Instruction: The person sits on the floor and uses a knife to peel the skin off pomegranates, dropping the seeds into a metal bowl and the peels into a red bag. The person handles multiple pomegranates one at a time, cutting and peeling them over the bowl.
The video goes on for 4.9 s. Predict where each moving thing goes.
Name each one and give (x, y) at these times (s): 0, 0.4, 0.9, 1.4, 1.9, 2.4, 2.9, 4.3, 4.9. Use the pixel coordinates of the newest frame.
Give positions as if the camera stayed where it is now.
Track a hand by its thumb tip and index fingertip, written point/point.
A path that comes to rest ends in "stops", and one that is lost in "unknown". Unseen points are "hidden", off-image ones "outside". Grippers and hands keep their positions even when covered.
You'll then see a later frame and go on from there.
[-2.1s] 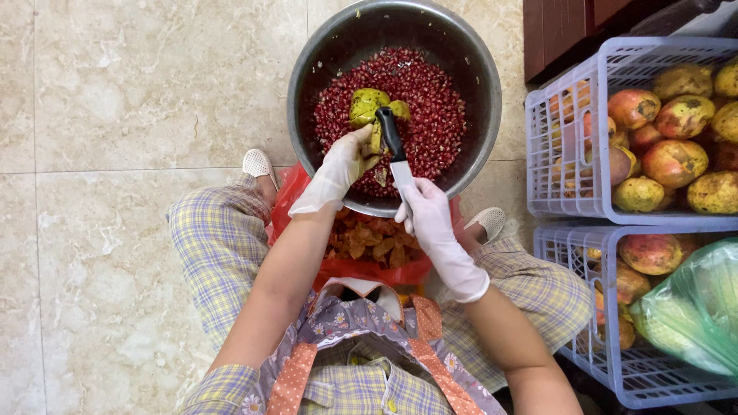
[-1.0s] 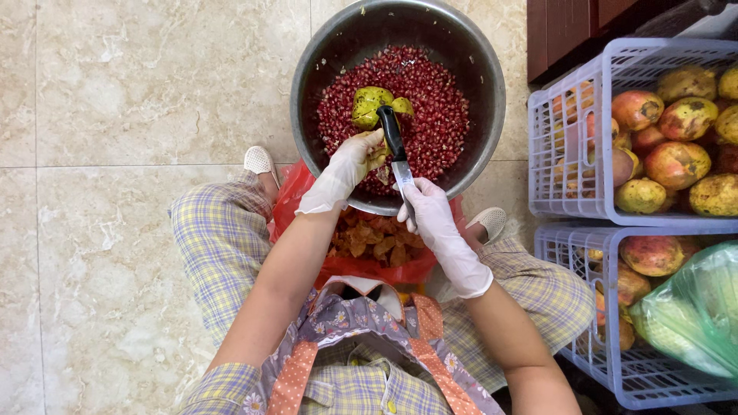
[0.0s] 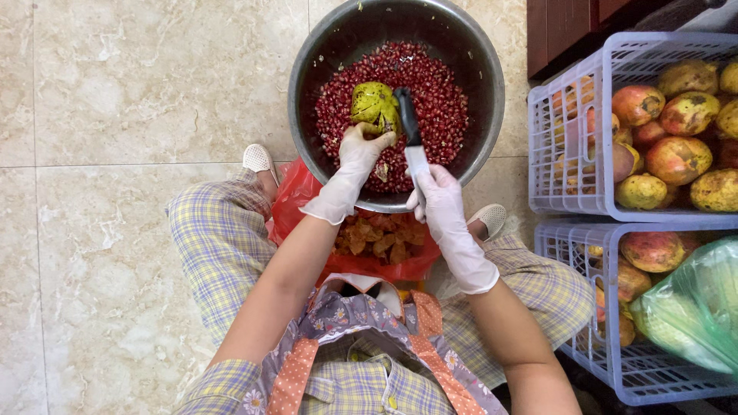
black-handled knife: (414, 144) (423, 135) (401, 154) (384, 148) (384, 155) (396, 145) (419, 143) (440, 123) (408, 143)
left hand: (392, 137)/(375, 134) (367, 118)/(370, 117) (387, 119)/(392, 121) (358, 104)/(376, 103) (365, 109)/(385, 110) (362, 109)/(381, 107) (362, 120)/(374, 114) (368, 119)/(376, 111) (371, 136)/(373, 97)
right hand: (423, 170)/(410, 173) (427, 165)/(418, 165) (409, 176)/(396, 179) (392, 172)/(386, 176) (395, 179)/(389, 187) (399, 181)/(390, 177) (401, 182)/(393, 181) (422, 163)/(412, 160) (411, 171)/(398, 171)

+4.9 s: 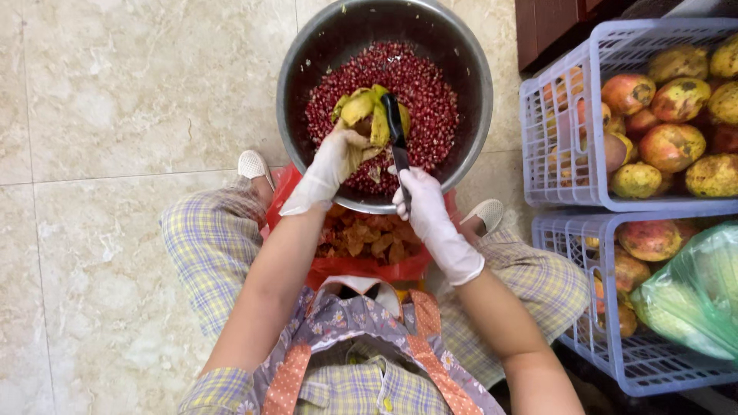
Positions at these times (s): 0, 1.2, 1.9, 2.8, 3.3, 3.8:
black-handled knife: (399, 148) (420, 148) (414, 149) (393, 150) (426, 147) (418, 139)
split yellow-green pomegranate: (371, 115) (389, 114) (384, 113) (370, 121) (374, 112) (377, 120)
left hand: (363, 142)/(363, 104) (373, 121)/(384, 120) (379, 137)/(376, 122) (358, 121)/(368, 118) (362, 113)/(379, 110) (369, 113)/(384, 108)

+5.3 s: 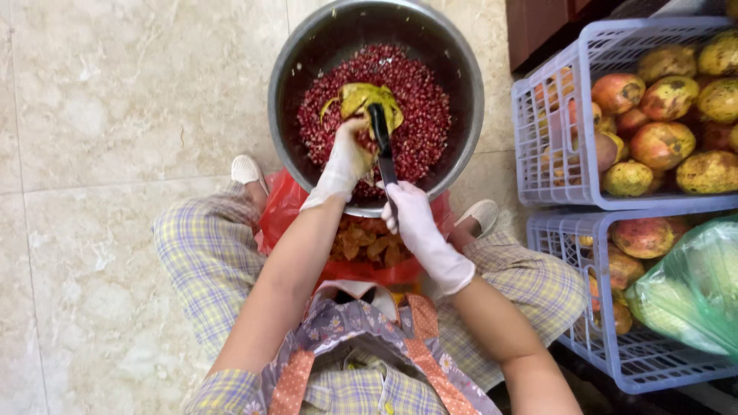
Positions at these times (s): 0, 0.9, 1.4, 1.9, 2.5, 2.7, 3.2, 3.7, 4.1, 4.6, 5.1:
black-handled knife: (385, 159) (403, 149) (466, 121) (400, 142) (479, 170) (453, 164) (464, 139) (457, 157) (435, 164) (411, 189) (424, 178)
split yellow-green pomegranate: (369, 108) (368, 126) (380, 124) (368, 115) (363, 131) (355, 147) (357, 148) (357, 149) (361, 155) (358, 167) (368, 170)
left hand: (365, 114)/(372, 108) (356, 160)/(352, 144) (356, 114)/(378, 75) (349, 109)/(360, 72) (366, 134)/(368, 124) (362, 137)/(369, 135) (352, 142)/(370, 138) (353, 145)/(364, 142) (359, 149)/(364, 150) (347, 125)/(364, 131) (354, 130)/(365, 133)
right hand: (395, 180)/(389, 184) (410, 177)/(401, 175) (440, 172)/(432, 161) (404, 166)/(396, 170) (422, 145)/(429, 143) (407, 140)/(413, 139) (425, 129)/(417, 130) (418, 135)/(413, 140) (397, 145)/(399, 145) (375, 167)/(379, 160) (383, 154)/(385, 148)

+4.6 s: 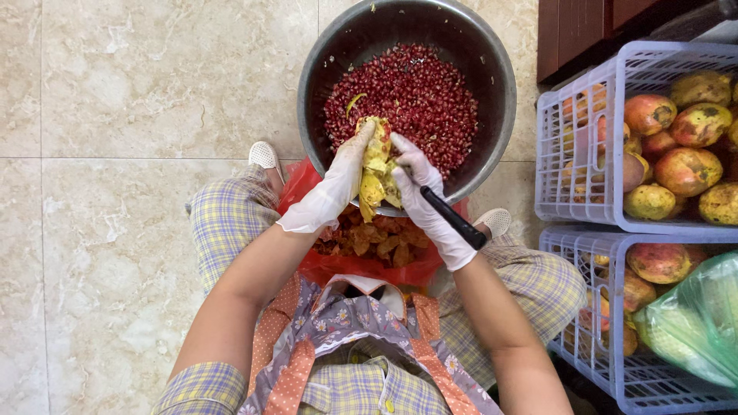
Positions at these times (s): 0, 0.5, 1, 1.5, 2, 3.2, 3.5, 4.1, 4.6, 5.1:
black-handled knife: (429, 195) (442, 184) (452, 175) (446, 163) (444, 170) (491, 145) (500, 147) stops
split yellow-green pomegranate: (376, 167) (385, 170) (389, 172) (389, 174) (389, 172) (395, 157) (403, 150) stops
left hand: (368, 123)/(384, 130) (374, 128)/(384, 132) (373, 131)/(385, 136) (383, 136)/(393, 142) (378, 131)/(390, 135) (388, 126)/(393, 117) (390, 126)/(387, 123) (395, 120)/(390, 120) (390, 148)/(400, 123) (389, 136)/(393, 122)
right hand: (395, 169)/(399, 162) (403, 156)/(406, 150) (412, 150)/(411, 150) (414, 141)/(416, 142) (413, 142)/(414, 144) (450, 132)/(442, 131) (456, 132)/(451, 132) (457, 134)/(450, 128) (463, 132)/(454, 130) (456, 133)/(451, 130)

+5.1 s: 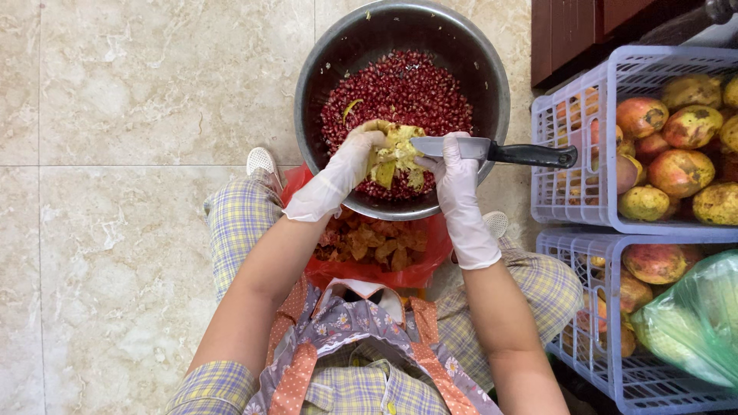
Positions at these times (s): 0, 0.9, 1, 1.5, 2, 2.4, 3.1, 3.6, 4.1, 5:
black-handled knife: (492, 151) (496, 138) (475, 133) (447, 133) (439, 129) (441, 126) (415, 128) (414, 131) (447, 124) (427, 128)
split yellow-green pomegranate: (395, 152) (405, 133) (405, 131) (402, 123) (402, 121) (400, 121) (396, 128) (403, 131) (415, 130) (411, 126)
left hand: (387, 140)/(391, 126) (394, 139)/(401, 132) (396, 139)/(403, 129) (408, 159)/(411, 138) (409, 163)/(410, 142) (401, 159)/(399, 127) (405, 159)/(406, 142) (403, 150)/(403, 143) (398, 143)/(402, 126) (392, 152)/(397, 127)
right hand: (453, 136)/(448, 132) (459, 149)/(453, 130) (440, 146)/(434, 141) (417, 150)/(421, 146) (415, 150)/(421, 149) (422, 153)/(424, 145) (413, 156)/(419, 142) (405, 159)/(414, 145) (422, 145)/(427, 144) (413, 157)/(421, 144)

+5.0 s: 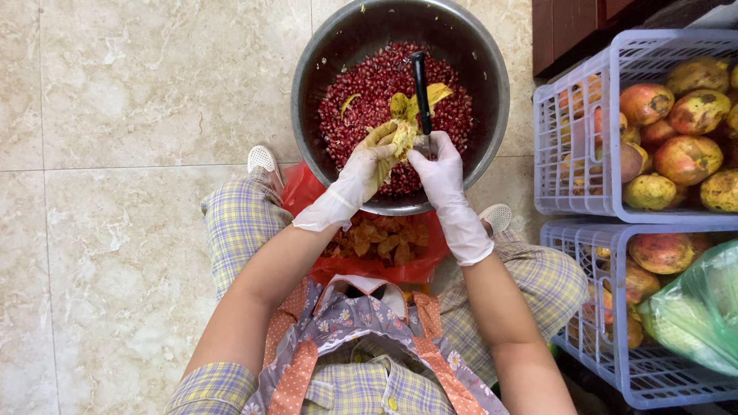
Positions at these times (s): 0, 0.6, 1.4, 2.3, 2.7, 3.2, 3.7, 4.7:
black-handled knife: (426, 122) (486, 110) (481, 154) (427, 165) (407, 170) (467, 147) (492, 185) (444, 194)
split yellow-green pomegranate: (409, 121) (398, 127) (303, 203) (375, 166) (378, 160) (359, 199) hidden hidden
left hand: (391, 147)/(396, 122) (373, 135)/(380, 110) (284, 213)/(305, 200) (380, 186)/(387, 174) (384, 181)/(382, 161) (354, 222)/(363, 197) (356, 214)/(353, 197) (354, 108)/(351, 103)
right hand: (412, 152)/(420, 139) (458, 122)/(449, 124) (447, 149)/(434, 147) (405, 181)/(401, 173) (400, 189)/(403, 182) (440, 156)/(425, 166) (464, 158)/(463, 131) (439, 195)/(436, 149)

